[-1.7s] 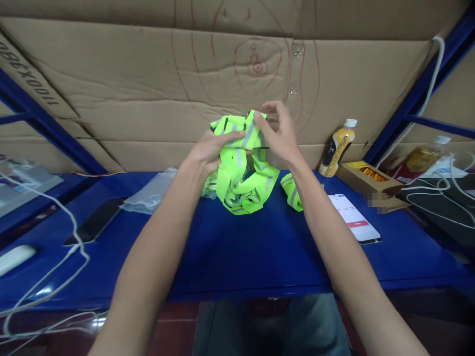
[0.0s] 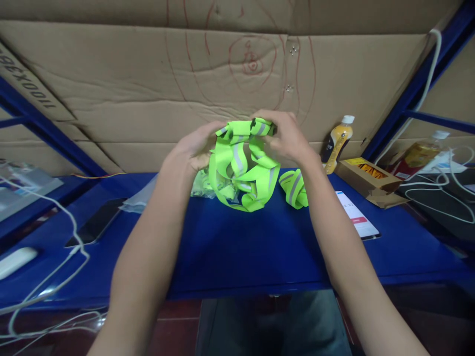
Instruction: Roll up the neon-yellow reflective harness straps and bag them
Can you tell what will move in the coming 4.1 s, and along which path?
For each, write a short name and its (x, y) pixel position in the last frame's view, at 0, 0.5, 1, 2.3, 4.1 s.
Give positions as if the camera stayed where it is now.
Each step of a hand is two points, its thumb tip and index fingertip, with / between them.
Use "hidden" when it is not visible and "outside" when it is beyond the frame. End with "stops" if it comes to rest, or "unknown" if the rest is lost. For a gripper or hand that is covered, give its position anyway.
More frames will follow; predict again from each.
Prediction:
neon-yellow reflective harness: (243, 163) (242, 153) (247, 147) (248, 154) (238, 140)
left hand: (233, 125)/(235, 131) (239, 146)/(240, 129) (242, 123)/(236, 117) (242, 136)/(244, 134) (242, 124)/(234, 122)
right hand: (249, 141)/(251, 131) (250, 143)/(254, 121) (236, 136)/(249, 120) (246, 120)/(256, 119) (266, 96)/(262, 106)

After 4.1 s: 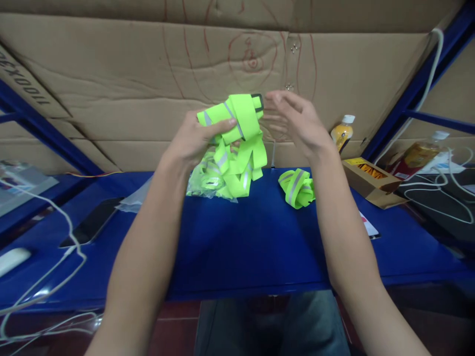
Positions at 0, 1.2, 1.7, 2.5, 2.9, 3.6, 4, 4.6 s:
neon-yellow reflective harness: (237, 138) (259, 118) (251, 134) (243, 147) (248, 150) (246, 149) (244, 143) (247, 144)
left hand: (242, 122)/(234, 121) (254, 153)/(247, 151) (251, 125)/(241, 120) (235, 123)/(236, 130) (247, 154)/(246, 132) (250, 139)/(245, 132) (236, 105)/(241, 130) (245, 154)/(245, 127)
right hand: (267, 94)/(263, 104) (266, 91)/(270, 101) (249, 111)/(260, 108) (238, 150)/(236, 125) (254, 159)/(255, 138) (253, 145)/(257, 127) (242, 143)/(247, 123) (250, 153)/(250, 133)

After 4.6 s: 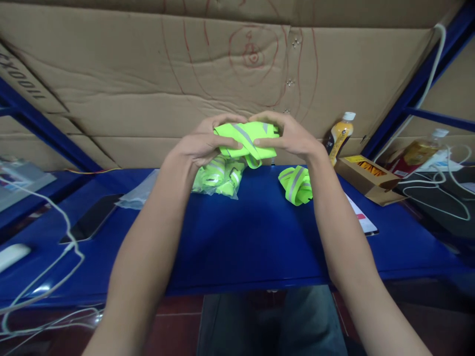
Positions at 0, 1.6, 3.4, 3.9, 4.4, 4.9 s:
neon-yellow reflective harness: (248, 140) (246, 139) (252, 145) (247, 147) (257, 131) (259, 128)
right hand: (251, 149)/(251, 130) (239, 129)/(241, 122) (253, 107)/(248, 139) (235, 126)/(256, 136) (249, 103)/(258, 124) (243, 113)/(255, 119)

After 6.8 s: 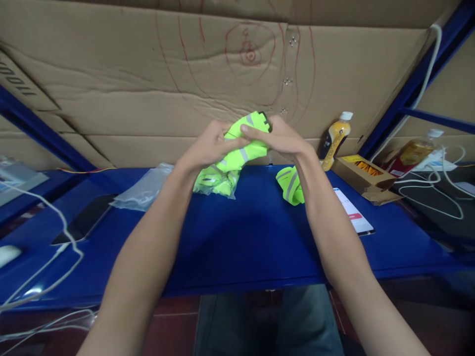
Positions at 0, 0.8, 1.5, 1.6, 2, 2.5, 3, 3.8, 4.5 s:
neon-yellow reflective harness: (246, 140) (243, 148) (251, 180) (256, 175) (257, 179) (256, 180) (253, 181) (253, 187) (255, 188)
right hand: (231, 136)/(245, 134) (234, 163)/(240, 148) (244, 193)/(250, 177) (249, 187)/(255, 172) (248, 192)/(255, 170) (244, 192)/(254, 183) (279, 155)/(274, 156) (264, 163)/(259, 168) (263, 169)/(262, 177)

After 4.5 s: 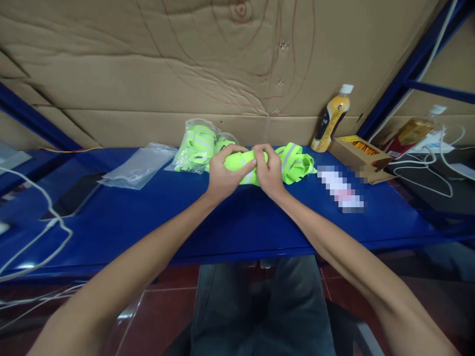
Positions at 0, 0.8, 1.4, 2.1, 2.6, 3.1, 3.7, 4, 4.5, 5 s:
neon-yellow reflective harness: (246, 165) (246, 162) (248, 161) (250, 165) (252, 161) (251, 161) (253, 161) (253, 162) (267, 147) (263, 151)
clear plastic zip bag: (139, 166) (139, 166) (139, 166) (139, 166) (139, 166) (139, 166) (140, 163) (135, 150) (213, 146) (218, 158)
left hand: (258, 161)/(250, 154) (242, 140)/(245, 152) (263, 169)/(252, 150) (241, 143)/(250, 139) (219, 120)/(235, 125) (167, 147)/(151, 140) (176, 161)/(150, 151) (178, 150)/(135, 127) (238, 176)/(224, 119) (245, 189)/(235, 130)
right hand: (254, 143)/(253, 154) (232, 159)/(248, 148) (239, 152)/(253, 149) (236, 155)/(251, 152) (243, 147)/(258, 146) (244, 148)/(258, 148) (246, 148)/(259, 148) (245, 148)/(259, 148) (266, 129)/(274, 134) (259, 134)/(270, 136)

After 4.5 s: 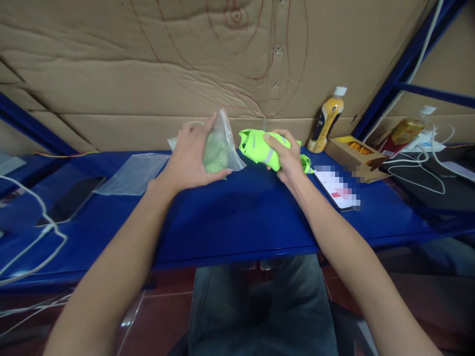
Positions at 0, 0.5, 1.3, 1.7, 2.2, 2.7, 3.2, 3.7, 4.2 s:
neon-yellow reflective harness: (264, 148) (261, 152) (258, 158) (257, 158) (253, 163) (261, 159) (253, 160) (248, 163) (247, 162)
clear plastic zip bag: (212, 148) (215, 160) (216, 164) (217, 163) (215, 164) (218, 159) (216, 163) (212, 166) (220, 167)
left hand: (237, 177)/(222, 122) (244, 190)/(233, 132) (238, 182)/(236, 139) (237, 182)/(236, 139) (242, 178)/(237, 145) (239, 176)/(232, 136) (249, 180)/(239, 145) (243, 180)/(235, 142) (239, 188)/(242, 148)
right hand: (263, 131)/(271, 136) (257, 136)/(267, 138) (247, 150)/(261, 145) (249, 150)/(260, 144) (242, 154)/(256, 150) (253, 150)/(265, 146) (240, 150)/(255, 147) (235, 156)/(248, 148) (236, 157)/(249, 149)

